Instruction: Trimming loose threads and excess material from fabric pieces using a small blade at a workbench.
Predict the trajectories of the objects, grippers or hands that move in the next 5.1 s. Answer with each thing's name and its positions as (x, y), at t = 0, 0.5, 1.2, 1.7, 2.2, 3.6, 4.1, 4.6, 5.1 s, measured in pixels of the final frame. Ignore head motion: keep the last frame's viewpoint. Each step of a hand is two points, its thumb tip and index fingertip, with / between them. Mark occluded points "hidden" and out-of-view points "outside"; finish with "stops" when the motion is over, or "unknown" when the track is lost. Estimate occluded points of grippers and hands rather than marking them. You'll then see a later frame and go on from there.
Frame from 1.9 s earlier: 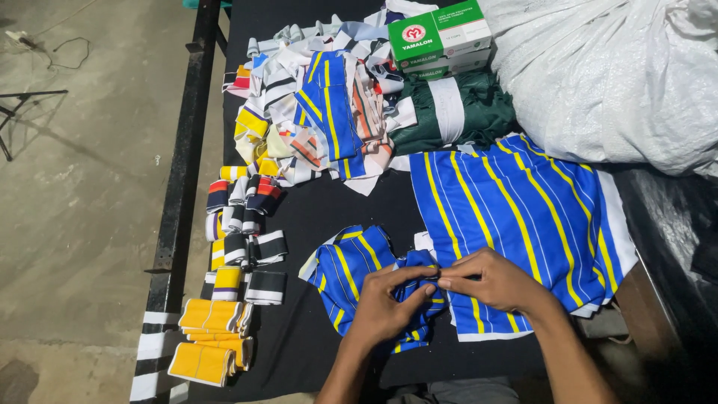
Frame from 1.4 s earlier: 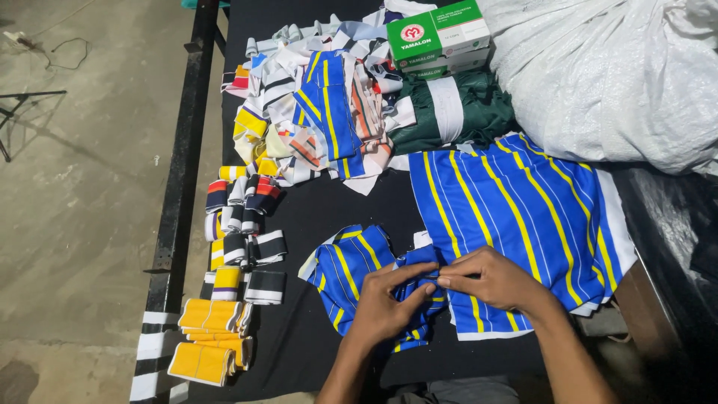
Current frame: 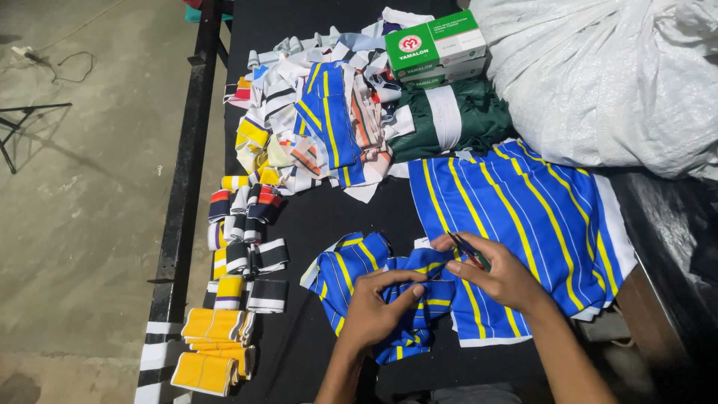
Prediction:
small dark thread snips: (469, 251) (456, 277) (455, 280) stops
right hand: (449, 262)/(437, 247) (444, 285)/(430, 275) (441, 289)/(432, 277) (441, 290)/(432, 280) (440, 291)/(431, 280) (438, 292)/(428, 286) (443, 287)/(433, 278) (444, 288)/(434, 279) (440, 293)/(431, 285)

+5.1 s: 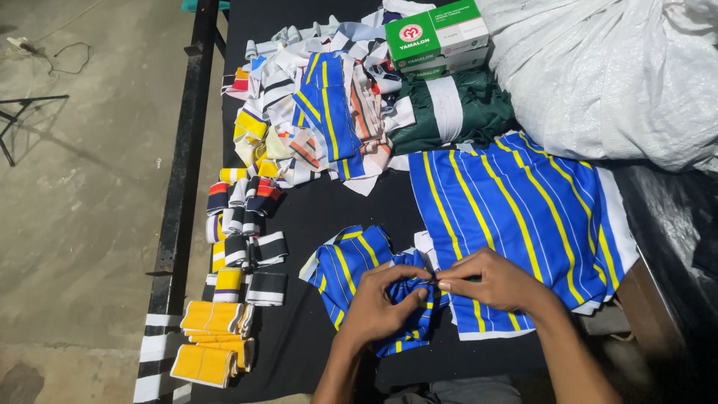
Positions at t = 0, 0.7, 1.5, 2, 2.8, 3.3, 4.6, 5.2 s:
small dark thread snips: (457, 277) (458, 280) (457, 282) (457, 280) (463, 257) (466, 246) (453, 274) (454, 274)
left hand: (426, 290)/(431, 278) (427, 293)/(431, 281) (430, 295)/(434, 283) (430, 295)/(434, 280) (400, 277)/(419, 283) (421, 283)/(427, 281) (421, 282)/(424, 267) (426, 285)/(430, 271)
right hand: (440, 287)/(430, 279) (443, 290)/(432, 286) (440, 291)/(429, 289) (441, 290)/(433, 291) (444, 270)/(431, 257) (447, 253)/(438, 240) (440, 283)/(428, 274) (439, 282)/(430, 276)

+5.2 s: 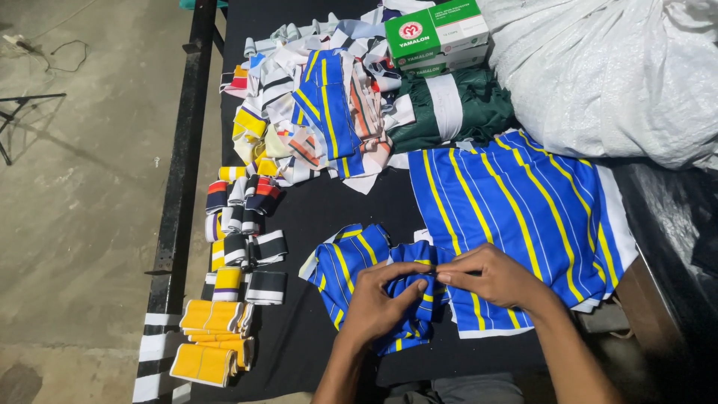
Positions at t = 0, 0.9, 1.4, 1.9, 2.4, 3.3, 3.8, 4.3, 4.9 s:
small dark thread snips: (454, 272) (454, 272) (454, 272) (454, 272) (456, 271) (456, 259) (458, 258) (461, 256) (453, 260)
left hand: (427, 282)/(430, 268) (427, 282)/(430, 267) (427, 283)/(430, 266) (428, 285)/(431, 266) (427, 282)/(428, 263) (422, 279)/(428, 276) (397, 286)/(424, 286) (425, 282)/(435, 284) (426, 283)/(429, 275)
right hand: (439, 279)/(430, 274) (439, 280)/(428, 276) (439, 280)/(430, 273) (439, 281)/(427, 276) (443, 281)/(432, 267) (437, 269)/(417, 249) (446, 268)/(430, 262) (444, 259)/(430, 248) (433, 258)/(421, 249)

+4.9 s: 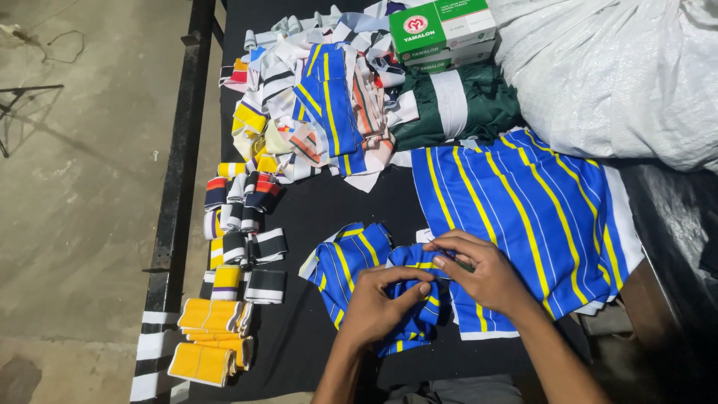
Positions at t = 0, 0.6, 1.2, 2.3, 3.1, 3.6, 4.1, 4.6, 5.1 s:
small dark thread snips: (457, 261) (454, 273) stops
left hand: (430, 286)/(433, 278) (421, 279)/(422, 265) (422, 280)/(423, 266) (428, 285)/(430, 270) (431, 289)/(433, 271) (432, 288)/(434, 271) (433, 289)/(432, 267) (423, 282)/(424, 273) (427, 286)/(429, 273)
right hand: (436, 260)/(424, 250) (444, 280)/(427, 268) (445, 281)/(431, 270) (440, 280)/(428, 277) (435, 282)/(428, 289) (435, 280)/(439, 296) (439, 281)/(426, 281) (441, 283)/(429, 275) (438, 283)/(427, 285)

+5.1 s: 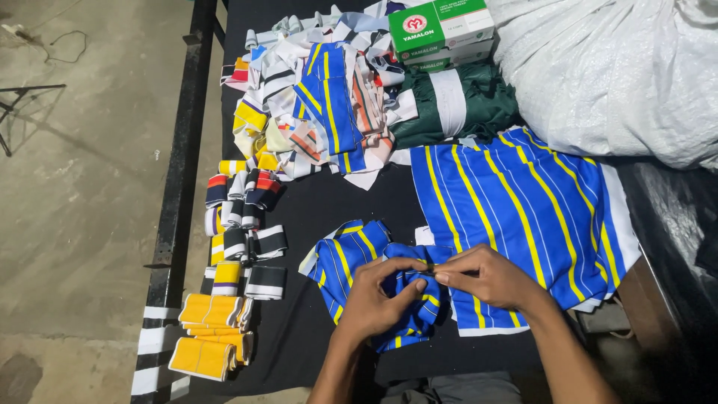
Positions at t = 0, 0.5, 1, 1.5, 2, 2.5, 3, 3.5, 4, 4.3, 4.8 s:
right hand: (437, 279)/(425, 281) (437, 278)/(425, 282) (437, 278)/(425, 273) (439, 278)/(427, 275) (438, 281)/(427, 279) (436, 281)/(462, 299) (437, 283)/(458, 300) (436, 281)/(464, 298) (435, 282)/(441, 298) (436, 281)/(463, 296) (437, 282)/(435, 293)

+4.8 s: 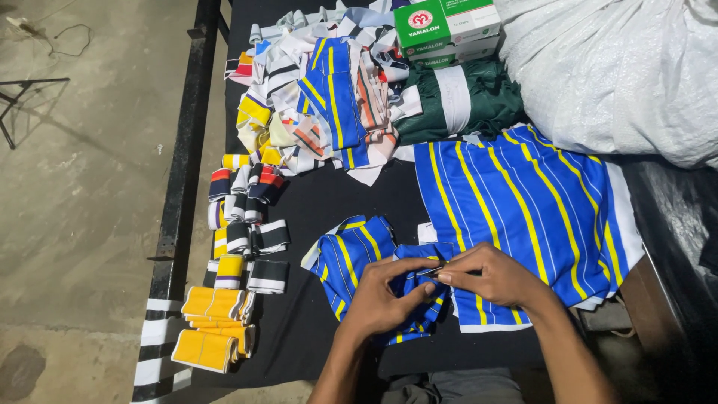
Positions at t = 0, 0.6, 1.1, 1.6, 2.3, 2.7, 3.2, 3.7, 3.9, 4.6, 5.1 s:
small dark thread snips: (455, 270) (455, 271) (456, 271) (454, 272) (455, 267) (462, 258) (465, 250) (470, 240) (464, 254) (453, 266) (452, 266)
left hand: (435, 286)/(438, 264) (436, 288)/(440, 263) (436, 288)/(440, 263) (435, 288)/(441, 263) (431, 290)/(438, 297) (417, 282)/(423, 276) (417, 276)/(428, 272) (422, 277)/(425, 266) (420, 272)/(420, 260) stops
right hand: (439, 278)/(436, 289) (438, 280)/(440, 294) (439, 278)/(446, 296) (439, 279)/(445, 295) (438, 280)/(424, 257) (445, 273)/(436, 262) (447, 262)/(436, 248) (447, 246)/(440, 228) (454, 260)/(434, 250) (443, 271)/(430, 266) (442, 271)/(430, 268)

